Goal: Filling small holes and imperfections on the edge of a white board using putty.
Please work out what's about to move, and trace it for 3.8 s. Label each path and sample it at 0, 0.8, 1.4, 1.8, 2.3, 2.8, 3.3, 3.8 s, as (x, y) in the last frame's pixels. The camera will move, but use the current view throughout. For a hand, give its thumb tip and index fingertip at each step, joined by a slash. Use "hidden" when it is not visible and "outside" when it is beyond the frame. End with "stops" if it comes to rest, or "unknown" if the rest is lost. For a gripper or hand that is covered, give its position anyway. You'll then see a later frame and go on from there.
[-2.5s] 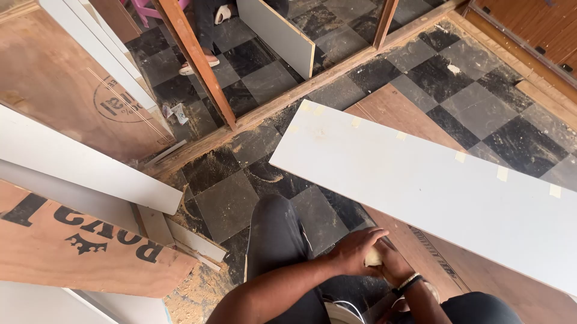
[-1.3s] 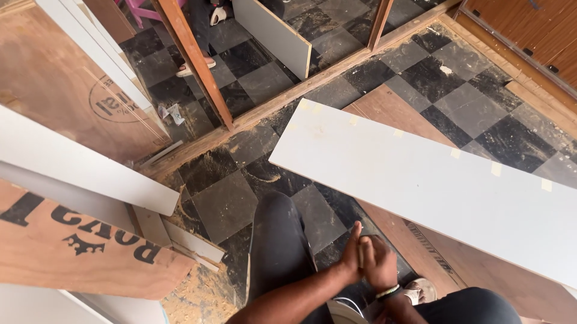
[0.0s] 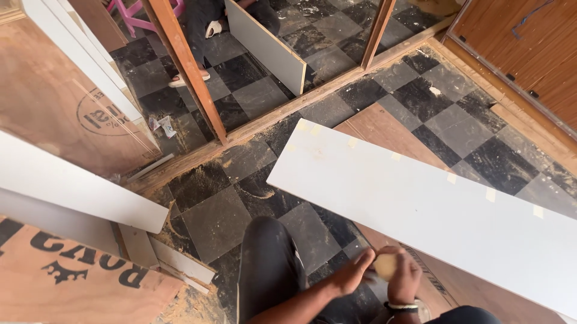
long white laminated board with tape tabs: (422, 207) (418, 216) (418, 232) (425, 232) (421, 230) (420, 228) stops
cream ball of masking tape: (386, 265) (433, 266) (437, 273) stops
left hand: (363, 247)/(388, 253) (285, 212)/(270, 201) (287, 204)/(284, 195) (283, 202)/(280, 200) (282, 201)/(275, 199) (284, 197)/(277, 199) (273, 194)/(270, 205) (272, 192)/(271, 192)
right hand: (394, 252)/(383, 253) (450, 254)/(435, 251) (456, 263)/(441, 258) stops

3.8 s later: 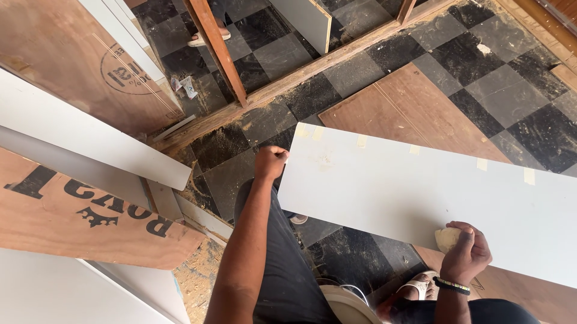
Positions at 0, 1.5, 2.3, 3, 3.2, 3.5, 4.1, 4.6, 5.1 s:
long white laminated board with tape tabs: (433, 194) (436, 202) (436, 198) (421, 192) stops
cream ball of masking tape: (447, 238) (442, 242) (433, 226) (380, 199) (372, 172) (310, 134) (288, 133) (286, 137) (300, 131)
left hand: (286, 153)/(285, 154) (284, 164)/(285, 165) (275, 141)/(271, 141) (371, 186)/(375, 183) (363, 159)/(376, 156) (303, 123)/(313, 124) (276, 122)/(283, 119) (275, 126)/(280, 124) (288, 120)/(295, 117)
right hand: (469, 231)/(453, 226) (462, 230)/(450, 226) (455, 217)/(442, 214) (398, 188)/(387, 185) (394, 159)/(384, 157) (341, 114)/(340, 112) (307, 138)/(316, 125) (321, 133)/(320, 129) (322, 134)/(327, 130)

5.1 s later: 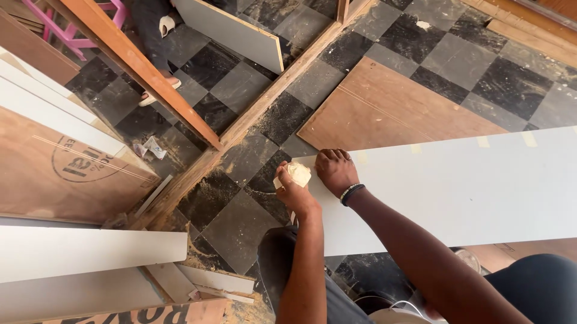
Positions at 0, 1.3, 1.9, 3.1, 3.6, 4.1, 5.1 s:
long white laminated board with tape tabs: (437, 193) (437, 193) (437, 193) (437, 193) (437, 193) (437, 193) (454, 197)
cream ball of masking tape: (296, 176) (300, 177) (344, 181) (330, 183) (387, 225) (437, 226) (451, 231)
left hand: (280, 169)/(284, 161) (285, 173)/(290, 164) (327, 166)/(344, 171) (329, 168)/(338, 167) (352, 196)/(389, 188) (321, 184)/(303, 175) (303, 201)/(292, 190)
right hand: (318, 167)/(321, 161) (333, 142)/(341, 140) (339, 187)/(337, 170) (326, 183)/(325, 160) (369, 244)/(380, 212) (422, 226)/(426, 214) (439, 229)/(439, 216)

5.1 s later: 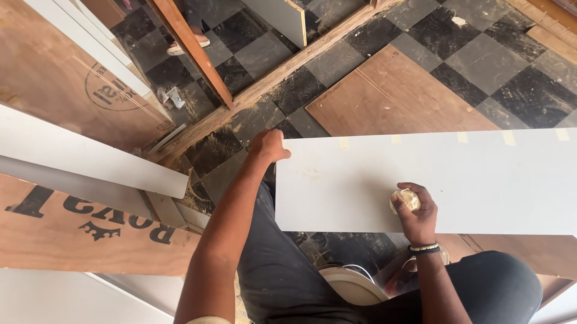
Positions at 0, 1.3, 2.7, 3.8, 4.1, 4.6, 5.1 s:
left hand: (287, 155)/(280, 145) (284, 154)/(279, 149) (289, 157)/(285, 154) (259, 142)/(256, 145) (290, 158)/(278, 154) (276, 145)/(270, 144) (272, 140)/(271, 139)

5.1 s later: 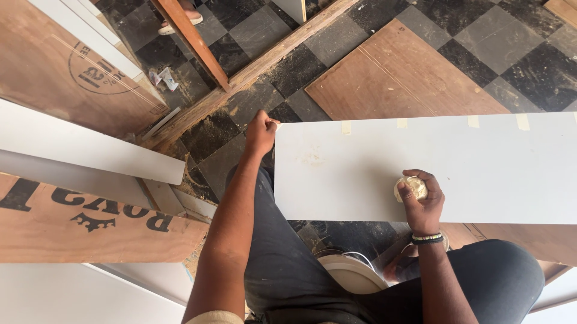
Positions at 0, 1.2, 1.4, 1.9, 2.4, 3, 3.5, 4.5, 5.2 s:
long white laminated board with tape tabs: (428, 167) (422, 168) (424, 167) (424, 169) (427, 169) (435, 169) (433, 173) (451, 173) (448, 176)
cream ball of masking tape: (410, 189) (411, 190) (412, 189) (411, 188) (410, 189) (411, 190) (412, 192) (414, 195) (386, 201)
strip of masking tape: (278, 126) (279, 127) (280, 126) hidden hidden hidden hidden (258, 127) (357, 175)
left hand: (273, 122)/(271, 121) (277, 126)/(276, 130) (275, 124)/(275, 127) (277, 123)/(278, 126) (275, 131)/(278, 132) (277, 142)/(274, 147) (271, 151)/(278, 154) (255, 126)/(252, 134) (349, 163)/(346, 165)
right hand: (401, 183)/(407, 175) (401, 183)/(409, 175) (402, 182)/(410, 175) (402, 182)/(409, 174) (400, 183)/(408, 175) (401, 184)/(408, 176) (402, 187)/(407, 178) (405, 190)/(411, 182) (378, 201)/(386, 178)

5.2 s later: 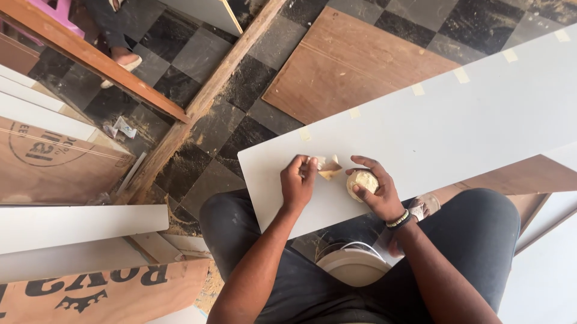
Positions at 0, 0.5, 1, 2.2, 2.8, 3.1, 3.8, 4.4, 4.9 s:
cream ball of masking tape: (362, 184) (360, 181) (357, 180) (364, 181) (358, 183) (357, 189) (385, 218) (370, 220) (372, 225)
strip of masking tape: (328, 167) (331, 167) (333, 171) (338, 171) (345, 174) (346, 183) (366, 226) hidden hidden
left hand: (315, 159)/(314, 161) (318, 158)/(319, 162) (330, 167)/(327, 166) (323, 163)/(323, 154) (341, 172)/(338, 164) (340, 177)/(341, 170) (369, 217)/(364, 210) (366, 225)/(353, 185) (355, 233)/(370, 202)
right hand: (353, 187)/(355, 161) (349, 188)/(351, 164) (344, 189)/(350, 159) (363, 178)/(359, 170) (353, 181)/(351, 173) (355, 184)/(351, 179) (385, 206)/(380, 205) (359, 239)/(363, 204) (376, 237)/(359, 211)

